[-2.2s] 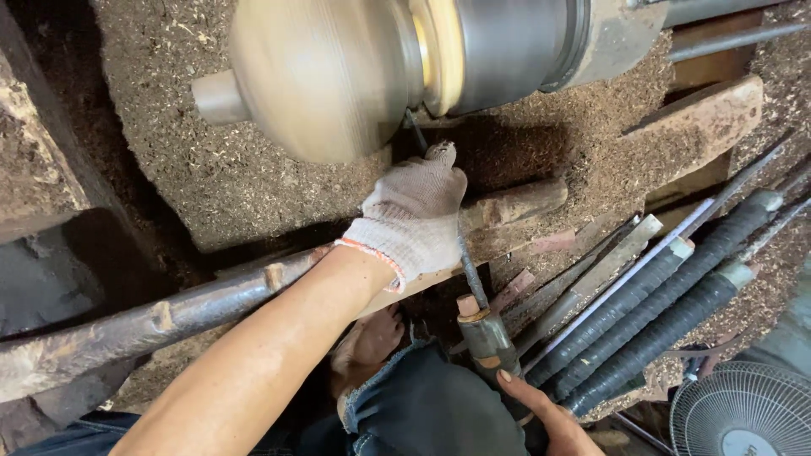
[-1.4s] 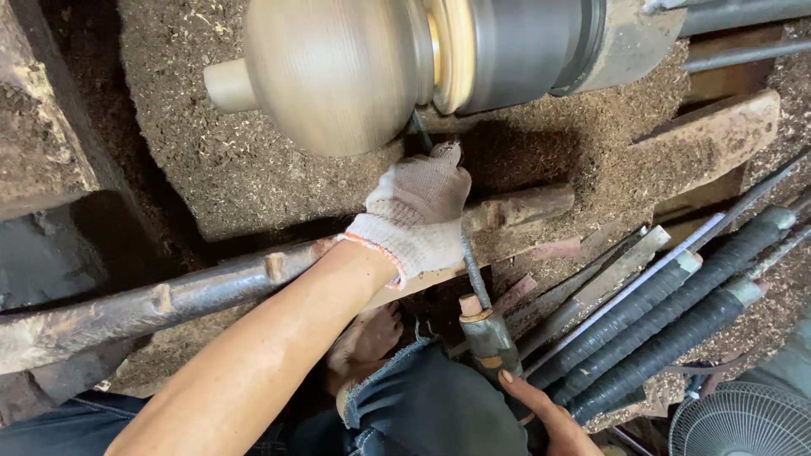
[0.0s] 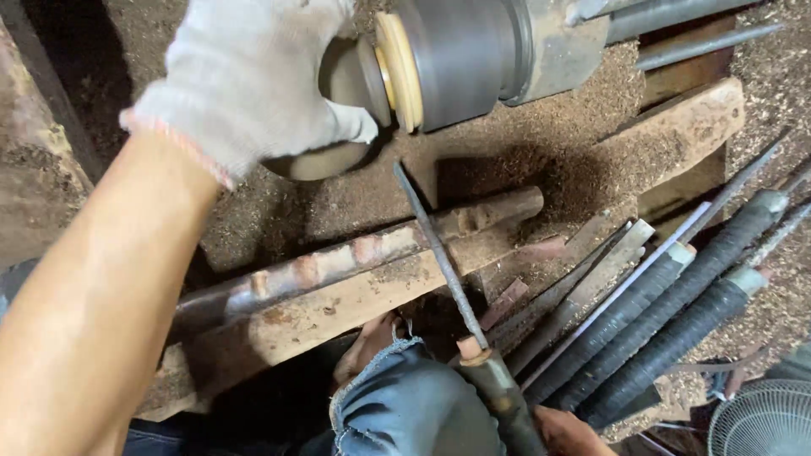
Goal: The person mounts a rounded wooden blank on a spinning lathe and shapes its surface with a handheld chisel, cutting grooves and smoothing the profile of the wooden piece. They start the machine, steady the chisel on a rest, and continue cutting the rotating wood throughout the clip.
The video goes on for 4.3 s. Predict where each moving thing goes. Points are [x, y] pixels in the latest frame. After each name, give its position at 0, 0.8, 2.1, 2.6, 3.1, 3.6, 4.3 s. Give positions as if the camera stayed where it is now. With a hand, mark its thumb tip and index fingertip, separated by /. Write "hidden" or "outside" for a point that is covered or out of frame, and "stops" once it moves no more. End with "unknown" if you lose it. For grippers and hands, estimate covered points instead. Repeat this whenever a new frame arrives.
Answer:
long chisel with black wrapped handle: [476, 334] [486, 314] [470, 306] [474, 304] [470, 302] [475, 302] [489, 294]
left hand: [367, 124]/[348, 21] [413, 234]/[426, 193] [422, 228]/[415, 218] [421, 226]/[415, 217] [422, 227]/[414, 219] [418, 229]/[413, 221] [414, 234]/[409, 228]
right hand: [531, 435]/[520, 426] [547, 368]/[531, 363] [526, 418]/[527, 373] [543, 438]/[545, 367] [522, 432]/[534, 364] [537, 430]/[549, 360] [568, 418]/[574, 345]

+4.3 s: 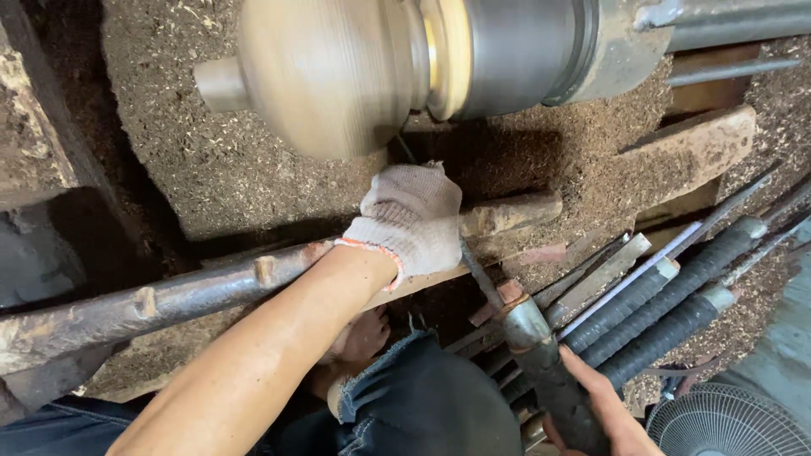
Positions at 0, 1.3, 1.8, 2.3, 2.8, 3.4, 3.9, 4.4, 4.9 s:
long chisel with black wrapped handle: [495, 301] [499, 298] [523, 321] [502, 315] [502, 320] [470, 320] [463, 335] [459, 315] [460, 308]
notched metal tool rest bar: [231, 281] [231, 281] [231, 281] [231, 281] [231, 281] [231, 281] [195, 264] [215, 280] [209, 272]
left hand: [432, 234]/[425, 225] [431, 233]/[422, 225] [450, 229]/[436, 179] [376, 165]/[420, 56] [319, 187]/[296, 83] [285, 170]/[253, 51] [419, 233]/[430, 206] [425, 256]/[417, 202] [413, 255]/[408, 220]
right hand: [551, 428]/[567, 359] [557, 418]/[562, 347] [604, 425]/[578, 359] [552, 429]/[557, 377] [547, 442]/[549, 362] [482, 441]/[501, 356] [490, 454]/[496, 355] [477, 435]/[483, 333] [505, 422]/[491, 324]

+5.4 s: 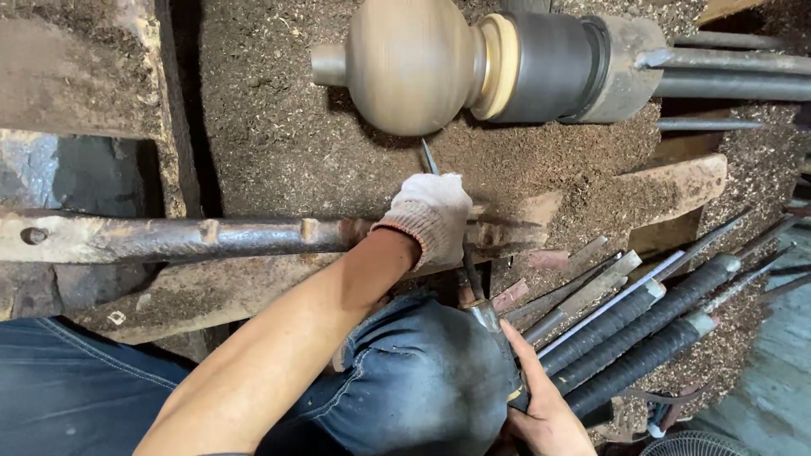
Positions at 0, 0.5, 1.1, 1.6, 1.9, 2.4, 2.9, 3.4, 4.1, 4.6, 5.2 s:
long chisel with black wrapped handle: [479, 296] [476, 294] [477, 294] [472, 298] [492, 304] [520, 274] [508, 282] [498, 284] [495, 282] [513, 280] [509, 281]
notched metal tool rest bar: [266, 236] [266, 236] [266, 236] [266, 236] [272, 223] [285, 222] stops
left hand: [452, 240]/[449, 212] [448, 237]/[444, 210] [448, 241]/[445, 217] [452, 252]/[458, 208] [471, 197]/[462, 178] [474, 213]/[472, 202] stops
right hand: [497, 407]/[501, 321] [502, 405]/[500, 317] [501, 405]/[500, 321] [459, 405]/[485, 328] [520, 428]/[525, 343] [575, 415]/[551, 317] [532, 412]/[525, 318] [519, 419]/[516, 325] [513, 418]/[514, 327] [554, 410]/[543, 322] [531, 401]/[526, 319]

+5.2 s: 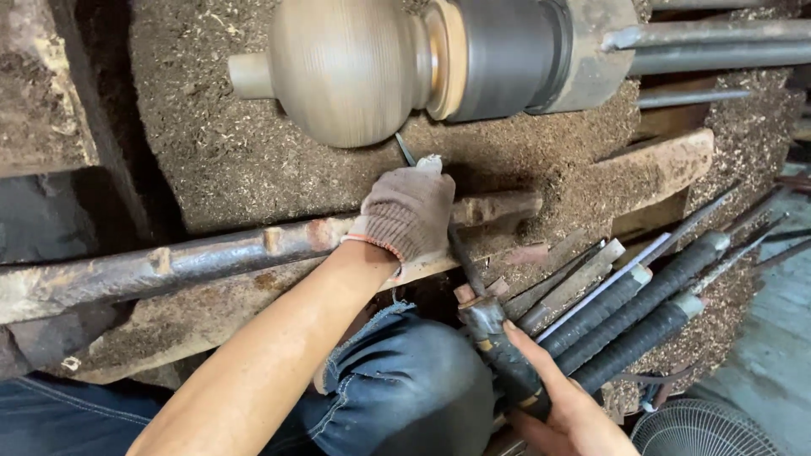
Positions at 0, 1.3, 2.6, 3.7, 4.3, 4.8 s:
long chisel with black wrapped handle: [476, 286] [509, 272] [494, 273] stops
left hand: [434, 221]/[431, 209] [450, 198]/[448, 195] [448, 202]/[452, 197] stops
right hand: [505, 413]/[498, 323] [574, 402]/[546, 315] [532, 401]/[524, 316] [544, 411]/[527, 308] [537, 410]/[524, 314] [527, 412]/[523, 320]

